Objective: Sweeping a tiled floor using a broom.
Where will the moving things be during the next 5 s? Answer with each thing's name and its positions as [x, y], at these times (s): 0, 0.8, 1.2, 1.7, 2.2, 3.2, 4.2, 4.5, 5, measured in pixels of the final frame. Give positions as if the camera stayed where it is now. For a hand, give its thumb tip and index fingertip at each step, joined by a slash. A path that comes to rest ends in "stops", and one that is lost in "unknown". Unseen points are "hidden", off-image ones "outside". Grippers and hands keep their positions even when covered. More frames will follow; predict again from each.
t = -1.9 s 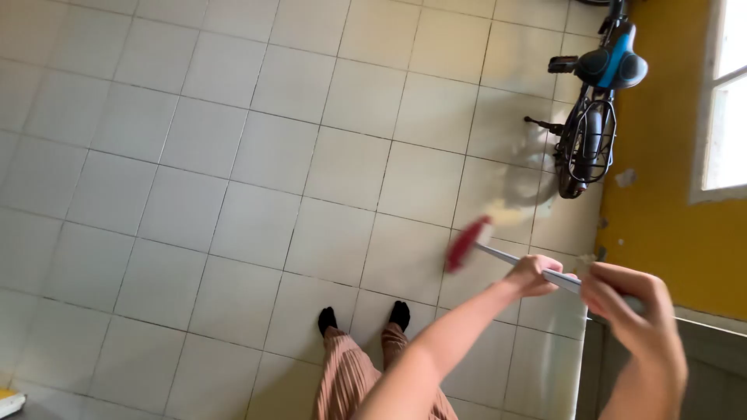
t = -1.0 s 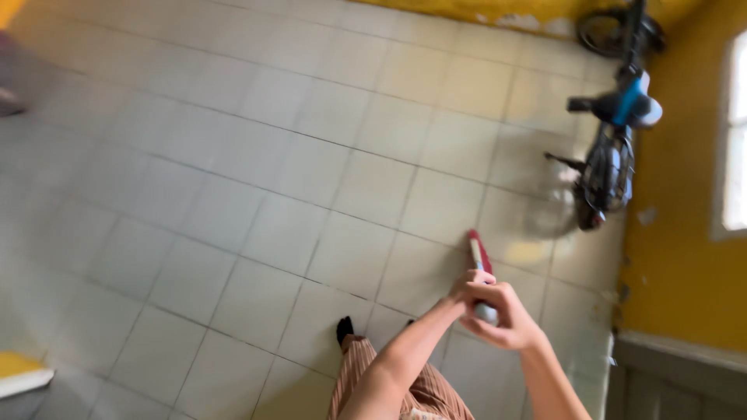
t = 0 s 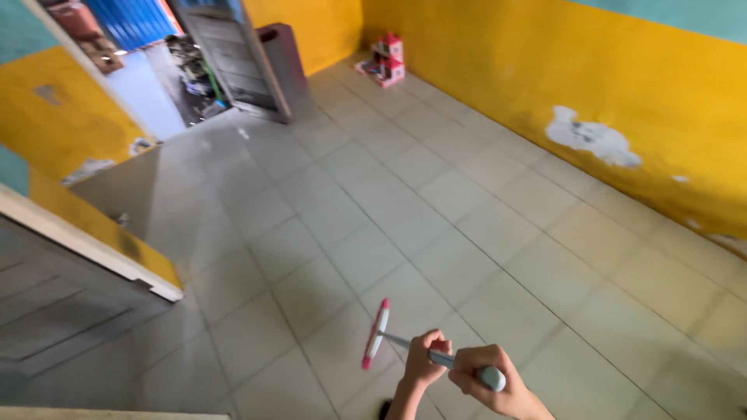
pink broom with grey handle: [406, 344] [247, 264] [195, 229] [139, 193] [108, 149] [113, 88] [180, 81] [195, 80] [239, 104]
left hand: [450, 343]/[440, 351] [295, 275]/[289, 277] [244, 249]/[239, 246] [180, 204]/[176, 202] [145, 161]/[145, 160] [149, 105]/[147, 106] [204, 99]/[202, 101] [214, 99]/[214, 102] [252, 135]/[254, 139]
right hand: [458, 379]/[467, 363] [259, 285]/[264, 281] [200, 226]/[201, 212] [158, 184]/[161, 184] [98, 131]/[105, 133] [110, 73]/[116, 74] [172, 70]/[173, 71] [182, 63]/[183, 66] [201, 78]/[203, 77]

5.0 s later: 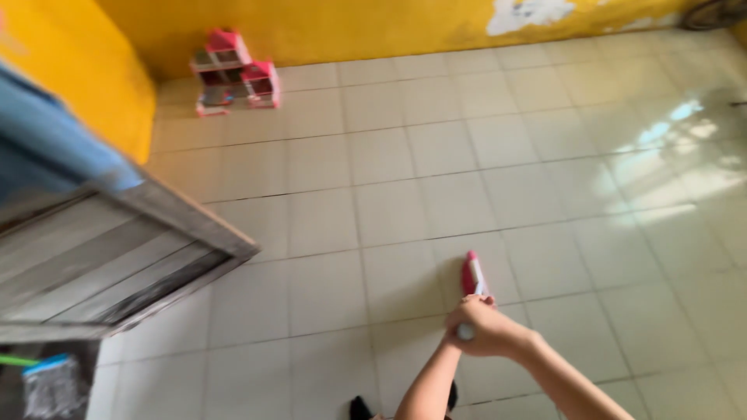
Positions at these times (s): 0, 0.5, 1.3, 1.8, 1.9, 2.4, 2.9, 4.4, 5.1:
pink broom with grey handle: [476, 292] [449, 275] [349, 215] [426, 187] [407, 180] [334, 175] [479, 128] [396, 61] [332, 32]
left hand: [488, 303]/[490, 304] [509, 295]/[486, 299] [401, 223]/[392, 237] [447, 219]/[436, 222] [447, 212]/[435, 218] [370, 188]/[362, 196] [511, 151]/[504, 157] [432, 88]/[422, 99] [364, 66]/[356, 76]
right hand: [454, 338]/[450, 333] [513, 328]/[523, 318] [395, 212]/[399, 210] [388, 235]/[398, 226] [417, 228]/[427, 219] [408, 172]/[394, 180] [506, 115]/[509, 122] [396, 30]/[401, 36] outside/[384, 1]

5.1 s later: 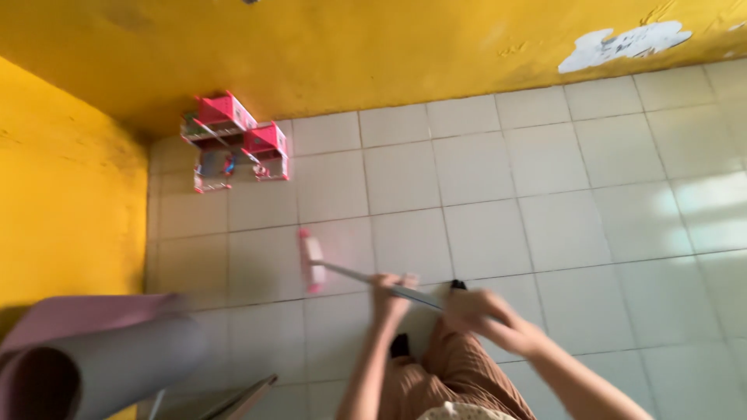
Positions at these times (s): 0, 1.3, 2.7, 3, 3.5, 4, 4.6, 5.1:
pink broom with grey handle: [369, 280] [564, 148] [532, 52] [465, 51] [467, 52] [655, 19] [602, 14] [662, 51]
left hand: [411, 277]/[400, 292] [596, 188]/[565, 193] [564, 111]/[543, 118] [511, 64]/[509, 76] [493, 78]/[481, 84] [654, 76]/[641, 77] [613, 68]/[597, 76] [651, 116]/[636, 115]
right hand: [467, 322]/[465, 328] [683, 207]/[715, 197] [557, 39]/[564, 29] [560, 64]/[551, 70] [551, 49]/[538, 47] [693, 3]/[699, 5] outside/[737, 19] outside

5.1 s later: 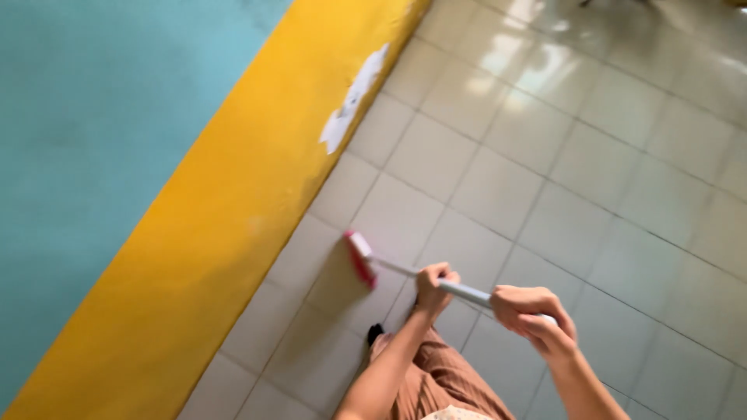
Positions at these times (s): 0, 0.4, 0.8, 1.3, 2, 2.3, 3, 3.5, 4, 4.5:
pink broom with grey handle: [413, 273] [503, 204] [452, 228] [398, 171] [542, 48] [523, 6] outside outside outside outside
left hand: [453, 274]/[443, 281] [509, 231]/[502, 229] [500, 249]/[474, 254] [425, 181]/[415, 191] [543, 108]/[530, 108] [543, 70]/[529, 77] [508, 36]/[502, 38] [622, 18]/[619, 17] outside [666, 34]/[648, 46]
right hand: [524, 322]/[529, 330] [506, 290]/[523, 282] [636, 288]/[620, 294] [502, 147]/[500, 159] [534, 62]/[546, 56] outside outside outside outside outside

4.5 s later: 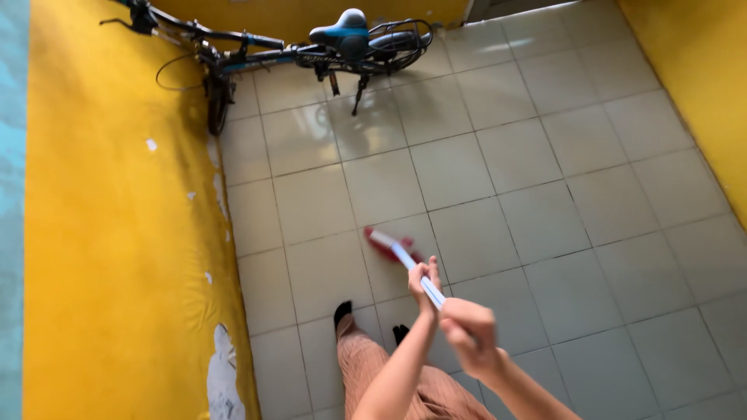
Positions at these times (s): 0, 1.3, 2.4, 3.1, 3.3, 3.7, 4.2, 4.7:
pink broom with grey handle: [410, 262] [316, 188] [408, 210] [540, 181] [606, 269] [651, 385] [649, 234] [642, 147]
left hand: [432, 258]/[427, 276] [359, 203]/[343, 215] [444, 254]/[441, 247] [526, 232]/[519, 224] [588, 342]/[582, 329] outside [626, 287]/[614, 283] [626, 193]/[624, 187]
right hand: [448, 324]/[454, 331] [328, 206]/[331, 219] [447, 221]/[446, 233] [529, 250]/[539, 267] [714, 417]/outside [705, 399]/[695, 396] [740, 300]/[717, 305] [712, 211]/[706, 218]

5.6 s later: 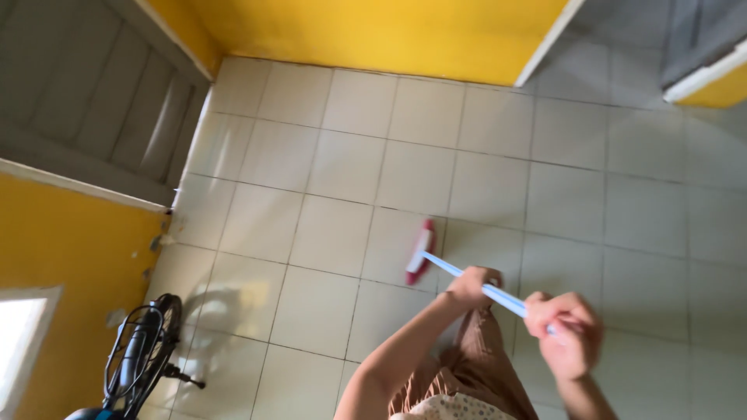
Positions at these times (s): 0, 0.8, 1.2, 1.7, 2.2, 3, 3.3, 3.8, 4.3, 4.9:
pink broom with grey handle: [456, 272] [517, 170] [640, 159] [499, 116] [484, 72] [491, 25] [442, 22] outside outside outside
left hand: [497, 294]/[499, 288] [561, 191]/[553, 182] [676, 193]/[675, 187] [520, 142]/[518, 139] [522, 95]/[517, 90] [517, 66]/[515, 60] [473, 51]/[460, 51] outside outside outside
right hand: [558, 323]/[548, 319] [705, 178]/[695, 186] outside/[740, 152] [612, 102]/[607, 106] [630, 26]/[614, 35] outside outside outside outside outside

